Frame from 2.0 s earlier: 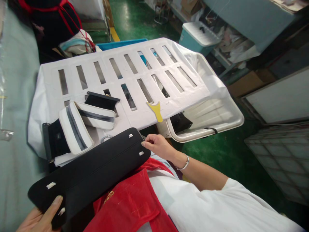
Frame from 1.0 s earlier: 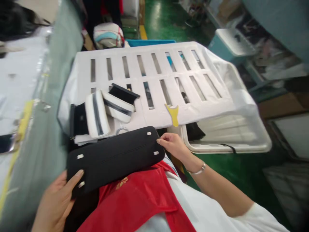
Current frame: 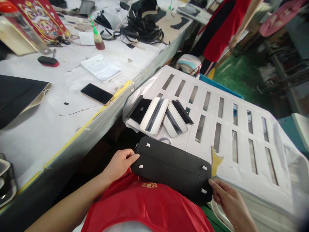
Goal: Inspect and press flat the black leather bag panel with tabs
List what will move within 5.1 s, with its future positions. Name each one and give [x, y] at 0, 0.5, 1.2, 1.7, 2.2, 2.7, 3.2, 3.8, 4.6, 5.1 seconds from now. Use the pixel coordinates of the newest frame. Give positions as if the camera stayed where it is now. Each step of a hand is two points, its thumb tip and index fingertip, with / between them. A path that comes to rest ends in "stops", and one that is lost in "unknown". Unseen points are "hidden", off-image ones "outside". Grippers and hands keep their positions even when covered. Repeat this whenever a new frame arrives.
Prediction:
left hand: [140, 154]/[134, 163] [140, 154]/[133, 163] [139, 154]/[133, 162] [138, 155]/[132, 161] [142, 154]/[133, 160] [140, 153]/[133, 159] [139, 151]/[132, 159] [140, 150]/[133, 159] [141, 152]/[131, 157] [139, 154]/[129, 157]

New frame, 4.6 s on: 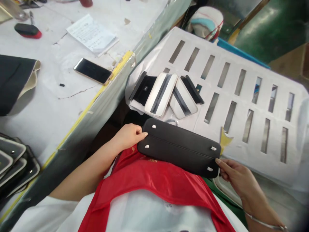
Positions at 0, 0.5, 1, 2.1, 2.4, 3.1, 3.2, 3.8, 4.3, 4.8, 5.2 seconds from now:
black leather bag panel with tabs: [180, 147] [178, 150] [178, 149] [181, 147] [181, 148] [177, 149] [188, 153] [198, 154] [198, 154] [195, 154] [195, 157]
left hand: [147, 135]/[137, 140] [146, 137]/[135, 141] [143, 139]/[137, 142] [149, 133]/[140, 140] [148, 133]/[138, 139] unknown
right hand: [215, 159]/[218, 168] [214, 161]/[218, 168] [216, 160]/[220, 169] [216, 158]/[222, 169] [217, 157]/[222, 168] [220, 163]/[222, 170] [221, 164]/[222, 170] [225, 165]/[226, 172] [224, 165]/[225, 171] [223, 165]/[224, 170] [224, 167]/[220, 172]

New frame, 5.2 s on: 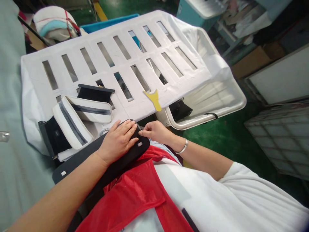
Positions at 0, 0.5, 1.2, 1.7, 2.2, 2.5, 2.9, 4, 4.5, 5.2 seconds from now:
black leather bag panel with tabs: [102, 160] [101, 162] [101, 157] [106, 155] [114, 153] [93, 167] [86, 172] [84, 173] [87, 172] [86, 167]
left hand: [136, 137]/[137, 126] [136, 140]/[139, 130] [134, 140]/[135, 129] [114, 144]/[112, 133] [47, 192]/[59, 194] [45, 194]/[57, 199] [53, 195]/[57, 201] [48, 188]/[52, 197] [52, 188]/[51, 203] [54, 186]/[48, 202]
right hand: [139, 133]/[145, 136] [144, 140]/[150, 143] [135, 128]/[139, 126] [132, 125]/[131, 125] [126, 129]/[119, 121] [104, 149]/[98, 139] [82, 176]/[74, 158] [71, 191]/[61, 171] [70, 192]/[61, 169] [71, 192]/[61, 169]

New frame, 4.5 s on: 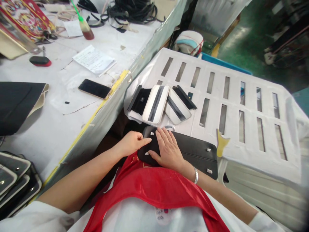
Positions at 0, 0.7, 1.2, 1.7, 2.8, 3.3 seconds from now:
left hand: [151, 138]/[140, 145] [148, 137]/[136, 142] [145, 140]/[136, 144] [150, 139]/[147, 135] [165, 137]/[162, 129] [167, 152]/[170, 141]
right hand: [150, 150]/[156, 131] [148, 150]/[154, 131] [149, 151]/[153, 132] [174, 159]/[179, 139] [173, 136]/[176, 135] [176, 152]/[177, 139]

